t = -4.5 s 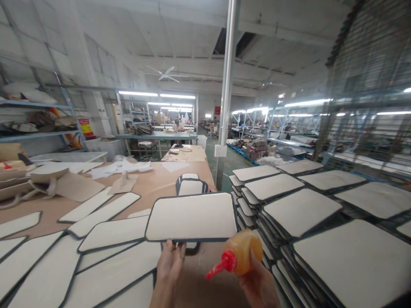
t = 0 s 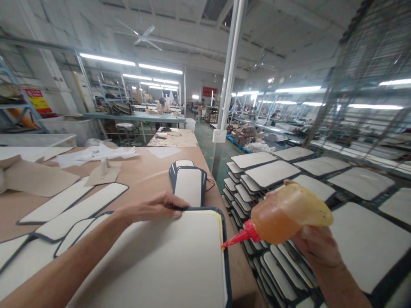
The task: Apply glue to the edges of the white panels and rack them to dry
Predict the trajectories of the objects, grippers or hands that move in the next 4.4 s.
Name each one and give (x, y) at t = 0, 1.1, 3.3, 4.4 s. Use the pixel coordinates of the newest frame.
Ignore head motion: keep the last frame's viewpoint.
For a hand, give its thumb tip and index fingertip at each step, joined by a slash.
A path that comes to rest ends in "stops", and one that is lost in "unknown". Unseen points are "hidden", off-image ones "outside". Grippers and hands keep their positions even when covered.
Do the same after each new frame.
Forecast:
glue squeeze bottle with red nozzle: (286, 214) (302, 225) hidden (234, 251)
white panel with dark border: (161, 261) (165, 245) (166, 219) (185, 213)
left hand: (184, 216)/(192, 219) (177, 204)/(186, 200) (172, 174)/(174, 173) (188, 186)/(195, 170)
right hand: (299, 222)/(291, 184) (306, 231)/(313, 201) unknown

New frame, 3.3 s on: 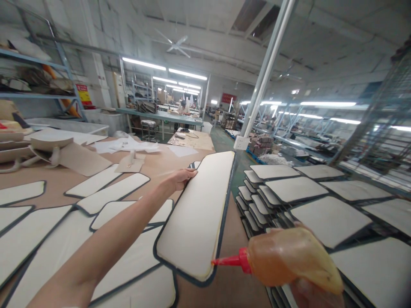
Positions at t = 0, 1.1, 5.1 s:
white panel with dark border: (199, 214) (220, 213) hidden
left hand: (201, 173)/(202, 172) (218, 187)/(223, 173) unknown

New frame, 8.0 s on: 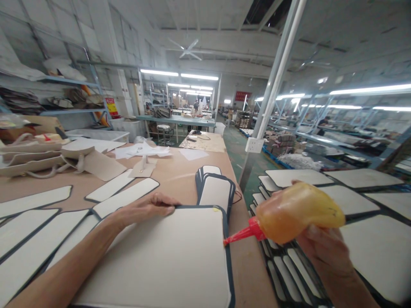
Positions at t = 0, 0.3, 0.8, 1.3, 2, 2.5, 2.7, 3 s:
glue squeeze bottle with red nozzle: (295, 212) (287, 202) (286, 212) (289, 218) (296, 224) (289, 222) (284, 223) (279, 225)
white panel with dark border: (157, 257) (161, 255) (159, 253) (159, 246) (184, 228) (189, 227) stops
left hand: (176, 212)/(181, 219) (178, 210)/(187, 215) (174, 208)/(184, 206) (168, 203)/(175, 198) (182, 200)/(185, 194) (189, 198)/(191, 197) (186, 195)/(185, 198) (184, 191)/(181, 194)
right hand: (305, 219)/(301, 189) (295, 207)/(296, 184) (294, 215)/(288, 191) (295, 222)/(293, 193) (294, 229)/(313, 213) (289, 226)/(301, 213) (288, 228)/(298, 209) (282, 230)/(291, 209)

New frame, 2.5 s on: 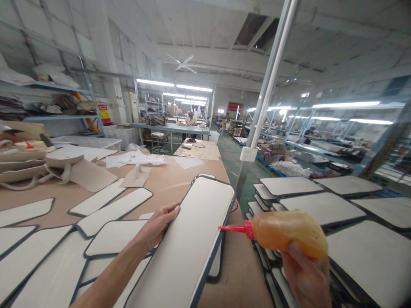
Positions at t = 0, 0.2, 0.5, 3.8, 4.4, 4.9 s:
glue squeeze bottle with red nozzle: (287, 232) (282, 233) (278, 236) (243, 246) (243, 254) (263, 236)
white panel with dark border: (186, 241) (187, 242) (184, 243) (215, 218) (195, 238) (171, 236)
left hand: (186, 210)/(188, 209) (183, 206)/(181, 209) (181, 202)/(178, 205) (196, 238)/(194, 236) (201, 208)/(202, 210) (179, 204)/(182, 207)
right hand: (287, 236)/(297, 222) (286, 238)/(294, 218) (281, 241)/(287, 219) (254, 249)/(244, 241) (254, 249)/(238, 245) (278, 235)/(266, 228)

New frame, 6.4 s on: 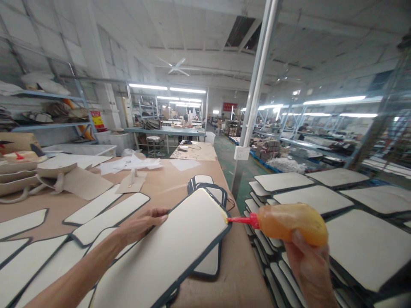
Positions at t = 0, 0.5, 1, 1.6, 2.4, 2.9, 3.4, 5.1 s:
glue squeeze bottle with red nozzle: (289, 224) (284, 227) (270, 232) (263, 235) (258, 247) (253, 254) (253, 211) (234, 243)
white panel with dark border: (170, 248) (177, 243) (178, 243) (181, 243) (185, 226) (183, 216) (187, 227) (193, 228)
left hand: (171, 219)/(181, 215) (176, 216)/(183, 213) (181, 212)/(185, 210) (182, 208)/(182, 208) (181, 199)/(179, 198) (175, 193)/(178, 193) (181, 199)/(181, 195) (185, 209)/(192, 197)
right hand: (291, 225)/(298, 212) (285, 229)/(297, 212) (270, 235)/(282, 215) (263, 239)/(273, 218) (258, 253)/(268, 224) (255, 262)/(263, 234) (255, 211)/(258, 200) (238, 244)/(249, 225)

